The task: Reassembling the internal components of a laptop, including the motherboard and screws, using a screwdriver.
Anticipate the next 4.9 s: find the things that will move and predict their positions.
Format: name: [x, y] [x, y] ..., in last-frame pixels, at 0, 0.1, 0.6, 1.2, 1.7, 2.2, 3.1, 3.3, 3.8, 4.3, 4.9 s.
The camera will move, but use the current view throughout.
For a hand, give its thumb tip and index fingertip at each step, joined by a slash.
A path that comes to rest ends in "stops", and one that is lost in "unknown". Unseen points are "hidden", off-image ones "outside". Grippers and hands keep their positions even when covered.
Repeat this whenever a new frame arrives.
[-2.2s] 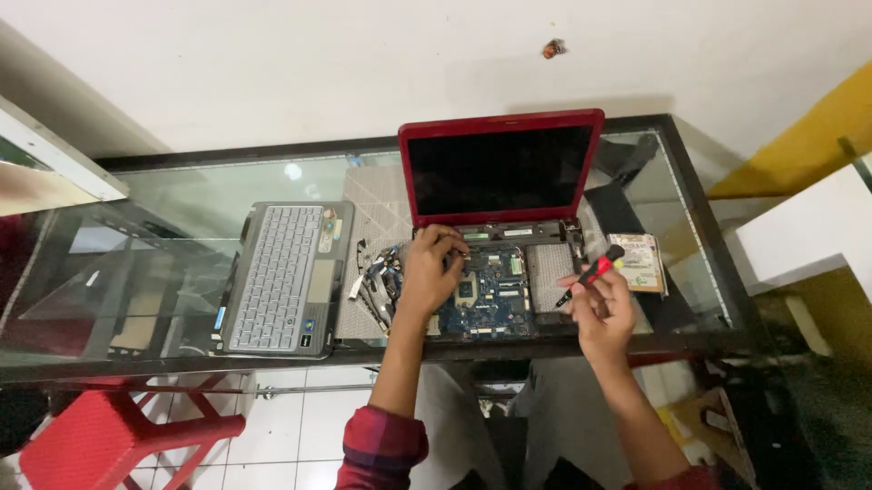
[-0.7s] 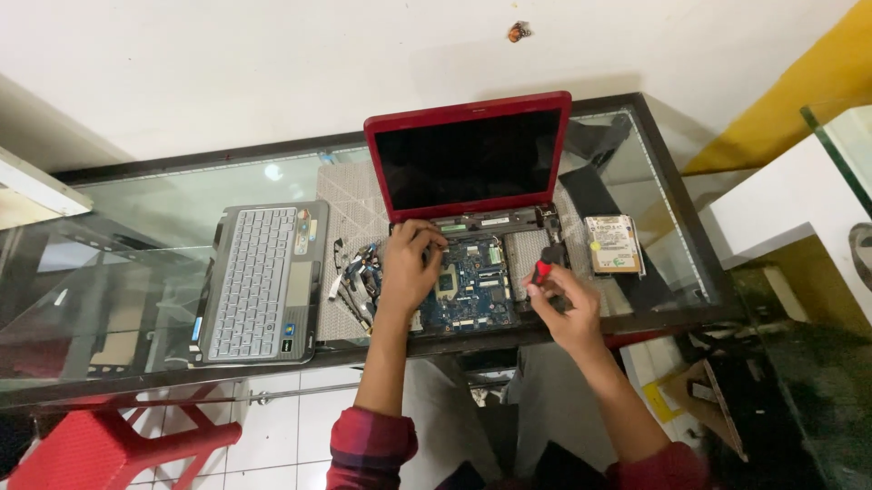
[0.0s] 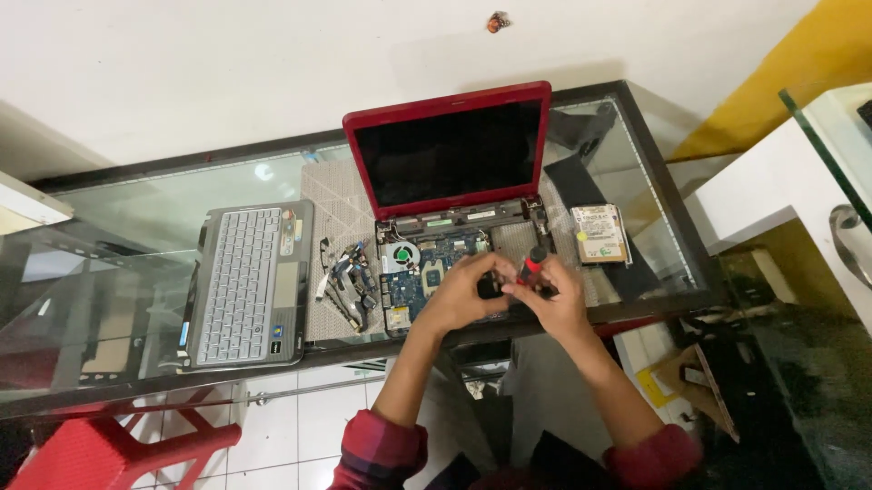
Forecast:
red and black screwdriver: [529, 271] [526, 271] [516, 267] [520, 268] [528, 271] [581, 259] [569, 258] [568, 258] [565, 256] stops
left hand: [517, 302]/[514, 275] [515, 298]/[510, 277] [512, 295]/[514, 278] [517, 297]/[516, 288] [515, 292]/[511, 283] [516, 302]/[513, 292] [439, 336]/[441, 295] [436, 336]/[440, 300] [444, 323]/[455, 311] [442, 332]/[446, 320] [417, 309]/[418, 307]
right hand: [505, 284]/[522, 273] [504, 282]/[515, 271] [513, 276]/[519, 271] [512, 278]/[521, 270] [510, 279]/[517, 267] [563, 260]/[560, 256] [554, 260]/[549, 256] [553, 261]/[548, 256] [550, 260]/[545, 256] stops

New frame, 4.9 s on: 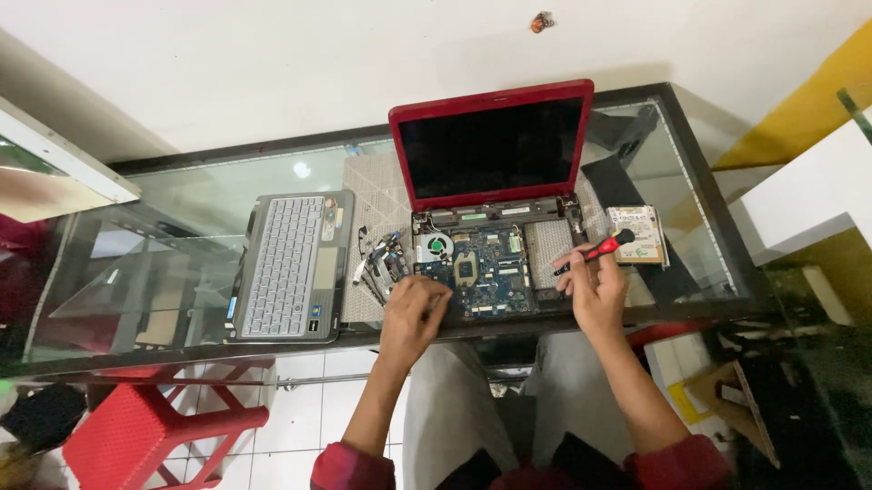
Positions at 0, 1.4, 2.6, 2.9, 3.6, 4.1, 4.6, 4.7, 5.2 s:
red and black screwdriver: [594, 252] [508, 260] [465, 262] [480, 254] [467, 255] [457, 251] [467, 249] [472, 246] [520, 234]
left hand: [449, 294]/[451, 292] [425, 291]/[439, 282] [428, 286]/[440, 280] [469, 288]/[463, 264] [468, 280]/[469, 268] [463, 279]/[465, 275] [457, 277]/[468, 271] [450, 276]/[463, 267] [454, 281]/[463, 282]
right hand: [578, 255]/[574, 253] [496, 267]/[492, 262] [451, 268]/[460, 262] [457, 263]/[482, 269] [459, 269]/[459, 254] [470, 264]/[461, 249] [467, 264]/[467, 243] [468, 264]/[472, 247] [507, 246]/[512, 239]

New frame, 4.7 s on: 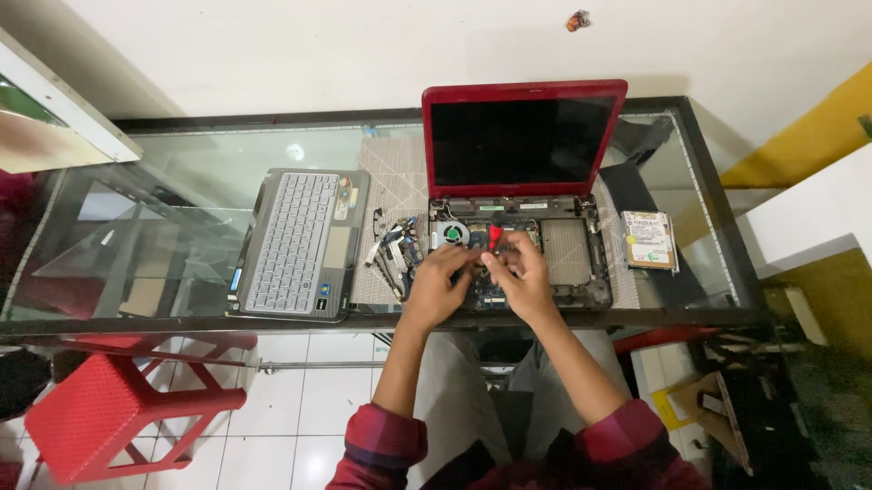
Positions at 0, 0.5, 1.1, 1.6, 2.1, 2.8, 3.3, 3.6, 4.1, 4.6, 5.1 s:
red and black screwdriver: [493, 240] [541, 231] [544, 221] [540, 222] [538, 225] [536, 224] [518, 204] [508, 190] [501, 188] [505, 193] [504, 197]
left hand: [470, 267]/[484, 259] [473, 273]/[481, 275] [480, 268]/[491, 277] [478, 269]/[488, 279] [477, 270]/[489, 276] [474, 270]/[487, 275] [475, 270]/[485, 277] [473, 270]/[485, 276] [503, 237]/[498, 217] [503, 233]/[497, 218] [499, 231]/[495, 227]
right hand: [488, 258]/[493, 241] [528, 242]/[533, 236] [533, 227]/[540, 215] [530, 231]/[530, 213] [530, 234]/[535, 208] [529, 233]/[532, 211] [507, 216]/[517, 203] [496, 206]/[508, 192] [498, 211]/[505, 198] [495, 210]/[511, 180] [493, 212]/[506, 198]

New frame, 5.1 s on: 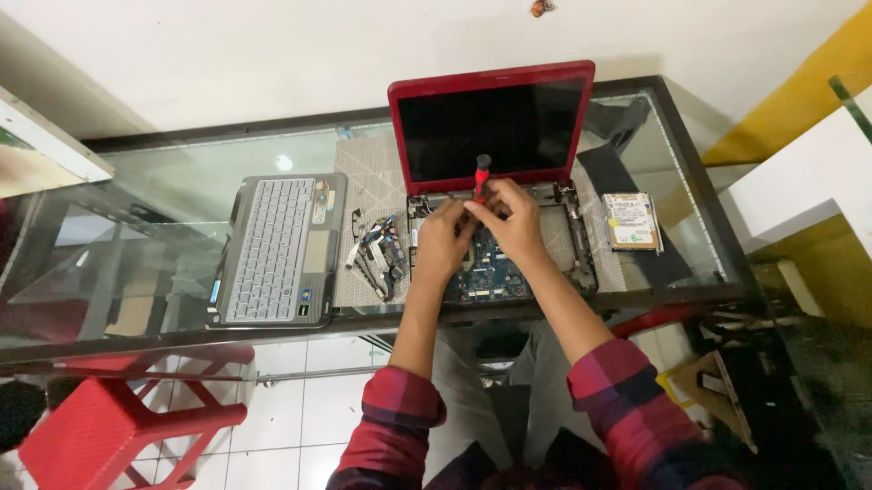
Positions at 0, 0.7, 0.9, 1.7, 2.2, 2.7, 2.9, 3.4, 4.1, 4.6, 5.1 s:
red and black screwdriver: [480, 186] [479, 187] [487, 184] [535, 189] [516, 200] [502, 211] [500, 212] [492, 206] [488, 205] [498, 213] [490, 200]
left hand: [478, 222]/[474, 218] [478, 221]/[470, 214] [478, 220]/[477, 217] [480, 223]/[484, 218] [477, 226]/[485, 221] [493, 240]/[490, 229] [495, 242]/[490, 232] stops
right hand: [469, 202]/[481, 188] [469, 199]/[481, 187] [470, 200]/[486, 188] [518, 201]/[510, 198] [500, 211]/[494, 205] [485, 222]/[485, 213] [486, 223]/[485, 218] [489, 218]/[493, 206] [488, 218]/[491, 207] [484, 226]/[487, 216] [485, 225]/[491, 207]

